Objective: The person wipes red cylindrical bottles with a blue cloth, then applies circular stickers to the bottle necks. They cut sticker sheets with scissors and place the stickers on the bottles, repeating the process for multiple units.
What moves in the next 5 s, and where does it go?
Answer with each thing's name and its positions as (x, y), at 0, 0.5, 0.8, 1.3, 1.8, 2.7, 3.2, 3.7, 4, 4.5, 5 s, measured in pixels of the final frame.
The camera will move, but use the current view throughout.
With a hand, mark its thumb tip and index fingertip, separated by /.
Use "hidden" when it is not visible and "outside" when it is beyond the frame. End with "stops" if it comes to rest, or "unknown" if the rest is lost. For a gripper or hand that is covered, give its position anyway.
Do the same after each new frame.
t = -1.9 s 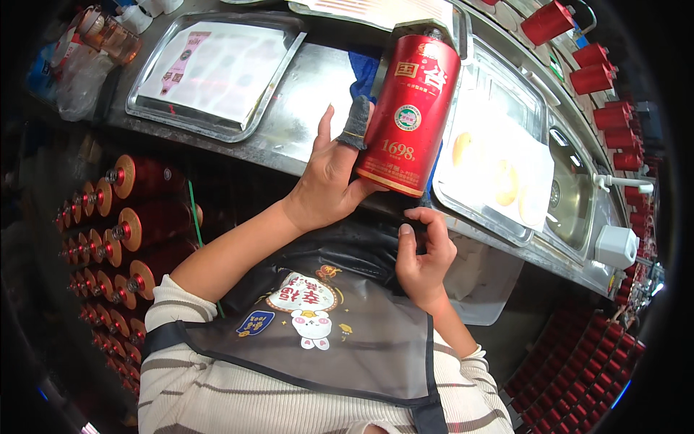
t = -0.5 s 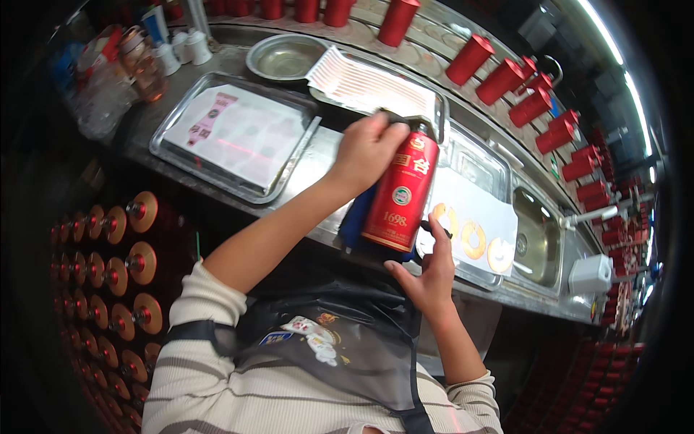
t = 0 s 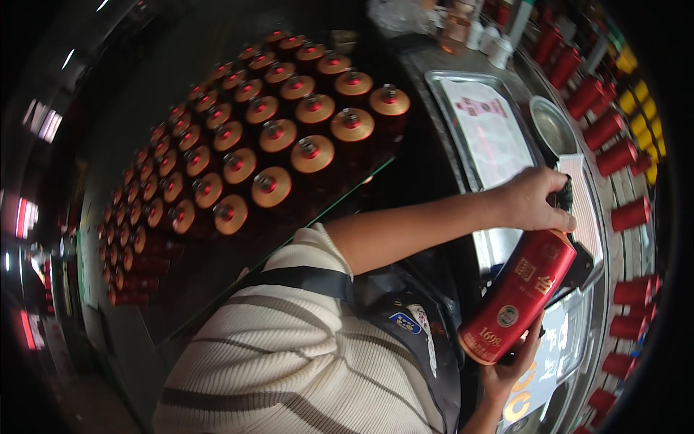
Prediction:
red bottle with gold shoulder and printed label: (520, 293) (123, 329) (205, 267) (212, 259) hidden hidden hidden hidden hidden hidden hidden
red cylindrical bottle: hidden hidden hidden hidden (642, 190) (626, 184) (549, 219) (536, 214) (539, 213) (549, 217) (551, 220)
gold ring sticker: (523, 376) (523, 376) (523, 376) (523, 376) (523, 376) (523, 376) (523, 376) (520, 371) (534, 365) (553, 369) (548, 301)
dark blue squeegee card: hidden hidden hidden hidden (516, 376) (524, 345) (490, 398) (509, 402) (528, 392) (533, 393) (532, 341)
left hand: (566, 229)/(561, 215) (110, 242)/(103, 241) (194, 243)/(185, 250) (178, 197)/(169, 194) (601, 186)/(605, 165) (633, 206)/(636, 160) (539, 237)/(557, 185) (520, 228)/(540, 163) (518, 235)/(538, 168) (525, 248)/(559, 187) (516, 239)/(520, 222)
right hand: (479, 343)/(539, 311) (411, 285)/(436, 198) (459, 251)/(488, 187) (486, 275)/(494, 238) (530, 376)/(531, 359) (528, 346)/(537, 335) (515, 379)/(518, 377) (527, 383)/(536, 389) (543, 369)/(551, 369) (556, 375)/(557, 377) (556, 309)/(560, 301)

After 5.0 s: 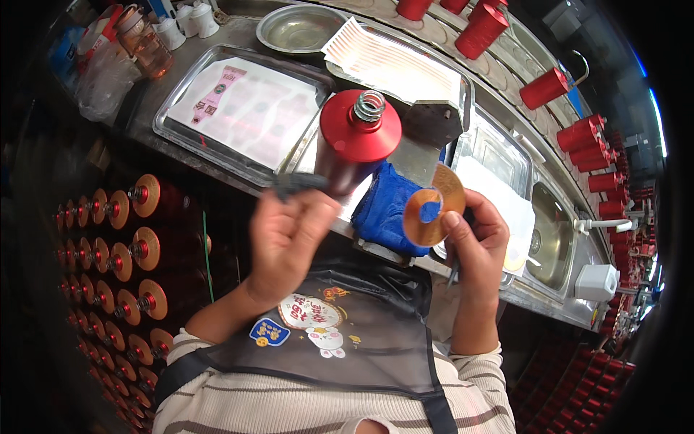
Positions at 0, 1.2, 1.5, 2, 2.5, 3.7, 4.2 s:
red cylindrical bottle: (352, 143) (356, 139) (367, 151) (368, 149) (371, 149) (365, 145) (365, 145)
gold ring sticker: (433, 208) (384, 129) (385, 142) (384, 141) (386, 141) (374, 138) (373, 138)
left hand: (330, 211)/(323, 182) (362, 149)/(347, 99) (370, 173)/(350, 118) (362, 166)/(348, 115) (368, 160)/(355, 118) (359, 158)/(344, 111) (363, 159)/(345, 112)
right hand: (448, 211)/(448, 191) (393, 148)/(416, 92) (399, 160)/(418, 94) (386, 167)/(418, 92) (402, 154)/(423, 95) (395, 146)/(407, 92) (393, 151)/(406, 96)

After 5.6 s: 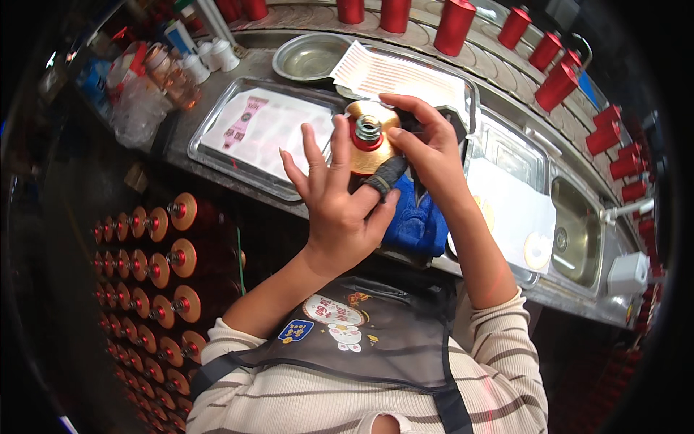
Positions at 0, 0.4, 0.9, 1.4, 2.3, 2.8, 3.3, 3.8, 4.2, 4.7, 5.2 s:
red cylindrical bottle: (365, 152) (360, 160) (360, 166) (362, 169) (361, 163) (360, 163) (360, 160) (363, 160) (363, 159) (373, 164) (383, 156)
gold ring sticker: (370, 141) (364, 148) (363, 155) (363, 159) (361, 159) (360, 160) (360, 157) (364, 157) (366, 156) (379, 156) (388, 146)
dark blue squeegee card: (419, 187) (413, 188) (418, 195) (418, 195) hidden hidden (414, 200) (410, 185) (423, 165) (405, 188) (389, 175)
left hand: (390, 197)/(369, 190) (390, 185)/(351, 121) (375, 203)/(352, 127) (365, 205)/(362, 120) (352, 162)/(361, 122) (357, 167)/(362, 123) (357, 166)/(363, 124) (358, 165)/(365, 126) (364, 165)/(368, 122) (388, 192)/(369, 131) (406, 182)/(366, 129)
right hand: (388, 136)/(381, 100) (385, 137)/(382, 92) (386, 150)/(392, 101) (389, 146)/(397, 100) (376, 168)/(383, 134) (380, 167)/(385, 136) (391, 147)/(387, 132) (400, 178)/(417, 155) (421, 147)/(431, 131) (402, 203)/(390, 184) (399, 194)/(380, 175)

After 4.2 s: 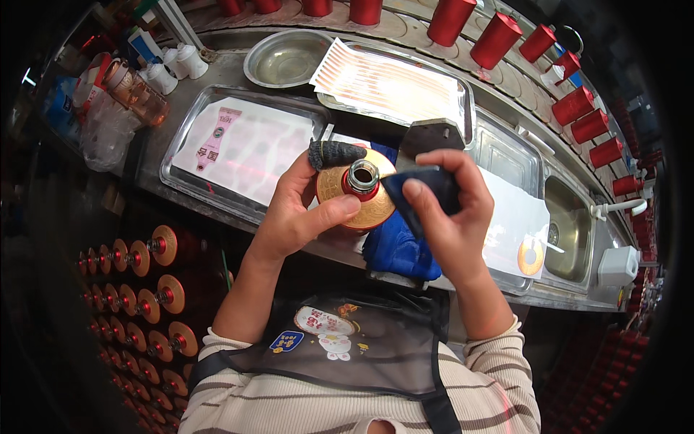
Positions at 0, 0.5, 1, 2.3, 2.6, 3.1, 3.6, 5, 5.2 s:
red cylindrical bottle: (354, 193) (362, 194) (368, 187) (378, 179) (376, 178) (368, 183) (360, 182) stops
gold ring sticker: (357, 189) (370, 184) (381, 171) (391, 166) (388, 165) (373, 171) (361, 174) (370, 180) (368, 183)
dark blue squeegee card: (421, 195) (402, 227) (384, 213) (407, 204) (408, 203) (342, 244) (389, 232) (394, 125) (388, 116)
left hand: (356, 202)/(358, 147) (381, 222)/(358, 155) (400, 209)/(355, 154) (406, 221)/(345, 151) (402, 216)/(346, 147) (388, 203)/(342, 151) (393, 211)/(343, 158) (384, 226)/(339, 146) (379, 239)/(339, 148)
right hand: (419, 174)/(429, 155) (398, 240)/(387, 228) (395, 229)/(375, 219) (397, 214)/(400, 198) (398, 213)/(403, 198) (355, 253)/(336, 242) (385, 232)/(392, 213) (375, 129)/(382, 112) (362, 124)/(373, 105)

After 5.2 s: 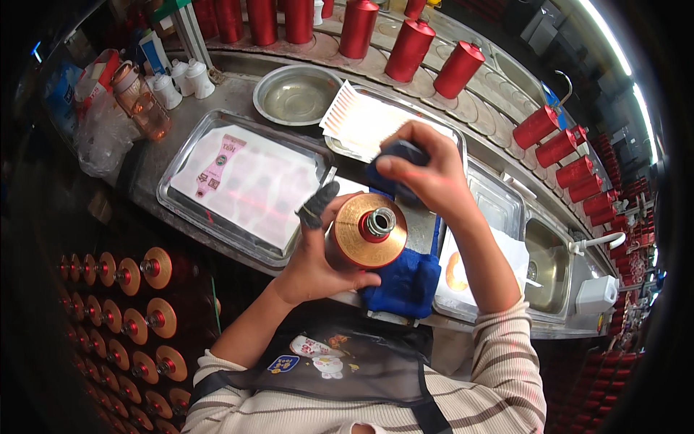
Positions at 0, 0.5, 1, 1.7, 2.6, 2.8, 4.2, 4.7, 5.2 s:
red cylindrical bottle: (365, 233) (420, 255) stops
gold ring sticker: (370, 229) (430, 194) (431, 200) hidden hidden hidden hidden hidden hidden
dark blue squeegee card: (396, 170) (464, 266) (441, 284) (449, 310) (448, 311) (449, 313) (459, 314) hidden hidden
printed 1698 label decal: (219, 165) (219, 165) (219, 165) (209, 171) (238, 166) (239, 165) (432, 265) (426, 256) (426, 258)
left hand: (376, 280)/(346, 195) (438, 262)/(402, 186) (442, 236)/(400, 207) (238, 150)/(227, 145) (227, 137)/(212, 126) (227, 136)/(214, 127) (442, 219)/(449, 202) (416, 256)/(430, 207) (406, 298)/(424, 241)
right hand: (373, 177)/(382, 158) (467, 241)/(463, 242) (427, 280)/(436, 250) (447, 271)/(446, 251) (445, 274)/(443, 258) (447, 275)/(446, 259) (433, 304)/(446, 271) (414, 299)/(433, 253) (420, 299)/(435, 252)

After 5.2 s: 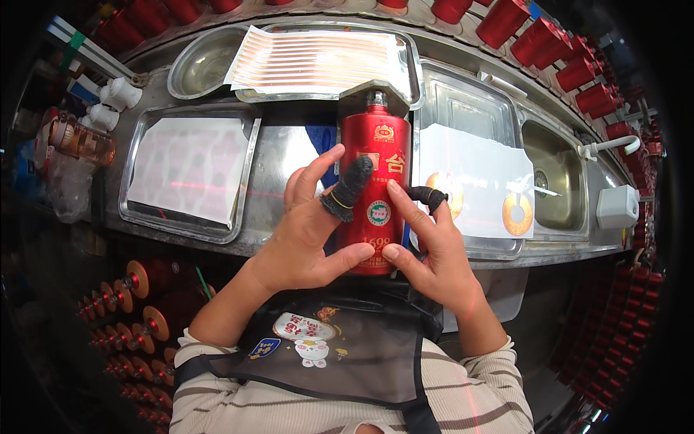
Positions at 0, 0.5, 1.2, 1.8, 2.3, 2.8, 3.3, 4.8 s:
dark blue squeegee card: hidden hidden (422, 270) (423, 265) (428, 273) (429, 275) (426, 267) (430, 126)
left hand: (368, 251)/(371, 176) (372, 257)/(371, 181) (374, 255)/(367, 166) (377, 247)/(368, 161) (370, 245)/(366, 163) (371, 247)/(365, 161) (371, 248)/(366, 163) (383, 261)/(335, 163)
right hand: (387, 250)/(390, 187) (384, 239)/(392, 170) (384, 222)/(395, 150) (388, 215)/(397, 145) (385, 243)/(400, 159) (386, 245)/(398, 157) (381, 236)/(396, 152) (420, 125)/(431, 104)

